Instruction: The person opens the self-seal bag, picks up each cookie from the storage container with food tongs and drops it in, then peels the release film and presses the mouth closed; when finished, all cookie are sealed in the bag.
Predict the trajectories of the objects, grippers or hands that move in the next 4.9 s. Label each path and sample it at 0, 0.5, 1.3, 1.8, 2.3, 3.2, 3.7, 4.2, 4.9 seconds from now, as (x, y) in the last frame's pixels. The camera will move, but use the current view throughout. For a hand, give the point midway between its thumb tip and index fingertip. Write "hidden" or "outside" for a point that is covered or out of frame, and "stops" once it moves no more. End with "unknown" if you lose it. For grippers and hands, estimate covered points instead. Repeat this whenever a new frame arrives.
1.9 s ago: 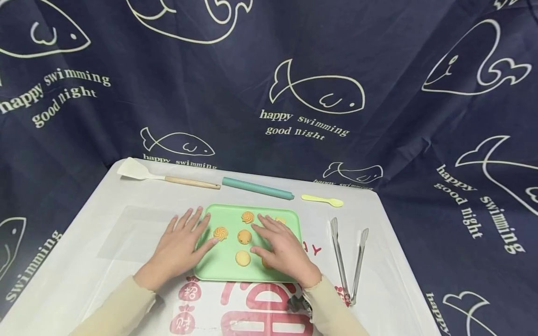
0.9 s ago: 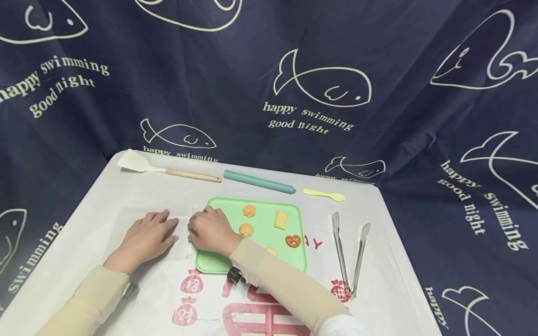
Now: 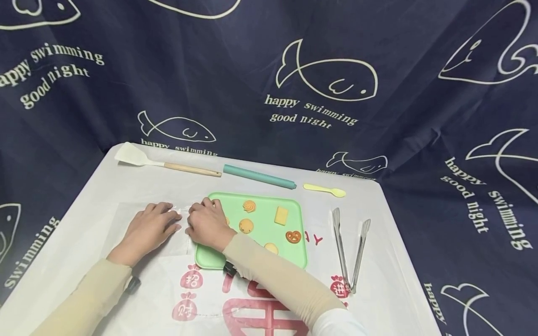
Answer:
metal food tongs: (351, 249) (351, 249) (351, 249) (351, 249) (351, 249) (351, 249) (351, 249) (347, 245) (341, 239)
right hand: (194, 232) (194, 231) (193, 232) (193, 231) (192, 230) (213, 209) (360, 217) (358, 238) (351, 242)

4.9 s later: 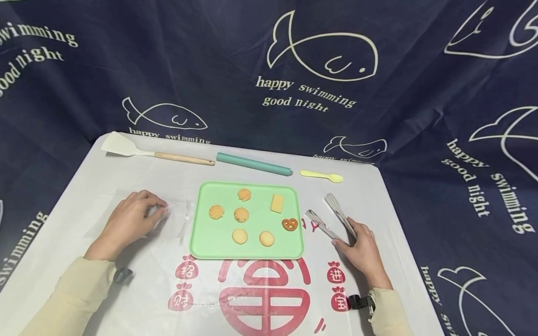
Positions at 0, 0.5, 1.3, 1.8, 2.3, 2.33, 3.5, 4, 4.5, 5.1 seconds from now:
clear plastic self-seal bag: (150, 218) (151, 217) (150, 219) (152, 218) (139, 192) (139, 192) (151, 213) stops
metal food tongs: (338, 227) (324, 229) (318, 224) (320, 224) (315, 225) (315, 225) (313, 228) (313, 228) (313, 229) (321, 227)
right hand: (348, 230) (333, 232) (326, 227) (329, 229) (323, 230) (323, 230) (323, 232) (322, 233) (322, 234) (329, 231)

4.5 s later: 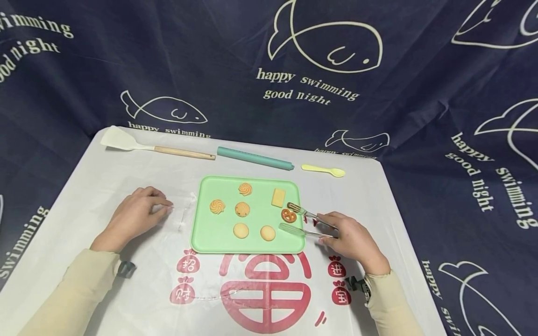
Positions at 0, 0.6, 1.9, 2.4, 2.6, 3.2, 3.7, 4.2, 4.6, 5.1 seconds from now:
metal food tongs: (314, 224) (322, 222) (316, 226) (306, 226) (306, 227) (305, 226) (268, 214) (215, 214) (202, 213) (187, 214)
brown pretzel-shaped cookie: (288, 216) (288, 216) (288, 216) (288, 216) (278, 216) (275, 212) (238, 204) (186, 216) (171, 214) (159, 216)
right hand: (323, 229) (331, 227) (323, 229) (312, 229) (312, 230) (311, 229) (277, 218) (226, 216) (212, 214) (197, 212)

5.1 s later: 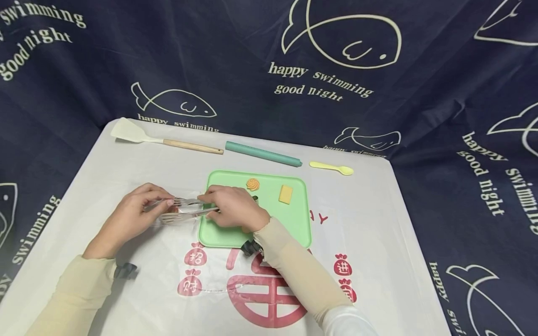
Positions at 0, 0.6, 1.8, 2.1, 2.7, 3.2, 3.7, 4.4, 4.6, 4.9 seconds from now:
metal food tongs: (195, 208) (234, 206) (304, 205) (310, 207) (309, 209) (306, 211) (273, 211) (214, 213) (206, 211) (196, 210)
rectangular yellow cookie: (286, 194) (286, 194) (284, 194) (283, 195) (280, 198) (276, 200) (240, 204) (178, 215) (172, 211) (165, 213)
right hand: (205, 207) (244, 207) (313, 207) (319, 211) (317, 212) (314, 214) (280, 214) (225, 214) (215, 211) (211, 209)

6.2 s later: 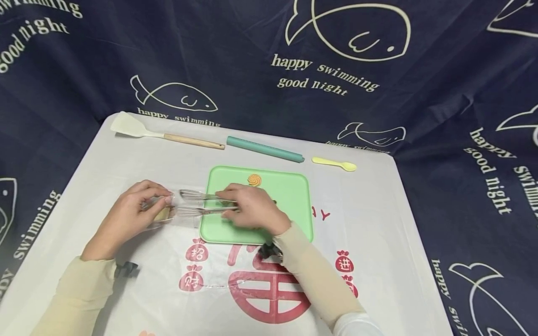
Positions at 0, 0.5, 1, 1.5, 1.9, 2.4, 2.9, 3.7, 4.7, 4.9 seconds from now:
metal food tongs: (212, 203) (299, 213) (310, 223) (316, 208) (311, 211) (303, 213) (301, 214) (276, 211) (205, 206) (204, 206)
plain round pale cookie: (276, 225) (276, 225) (277, 220) (279, 202) (279, 201) (274, 204) (272, 205) (244, 206) (175, 209) (174, 209)
right hand: (223, 205) (306, 219) (320, 227) (326, 212) (321, 215) (311, 217) (310, 217) (284, 215) (216, 208) (217, 207)

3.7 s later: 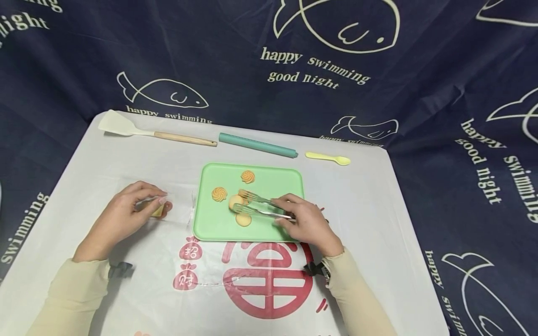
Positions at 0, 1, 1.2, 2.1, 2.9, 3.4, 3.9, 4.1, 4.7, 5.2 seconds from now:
metal food tongs: (269, 207) (197, 204) (196, 205) (274, 215) (288, 212) (283, 214) (279, 214) (278, 214) (260, 212) (209, 207)
plain round pale cookie: (237, 203) (166, 208) stops
plain round pale cookie: (243, 219) (243, 219) (243, 219) (243, 219) (250, 209) (250, 208) (248, 210) (248, 210) (229, 210) (181, 208)
right hand: (277, 211) (208, 205) (209, 205) (280, 220) (295, 216) (291, 219) (287, 220) (286, 219) (267, 216) (220, 210)

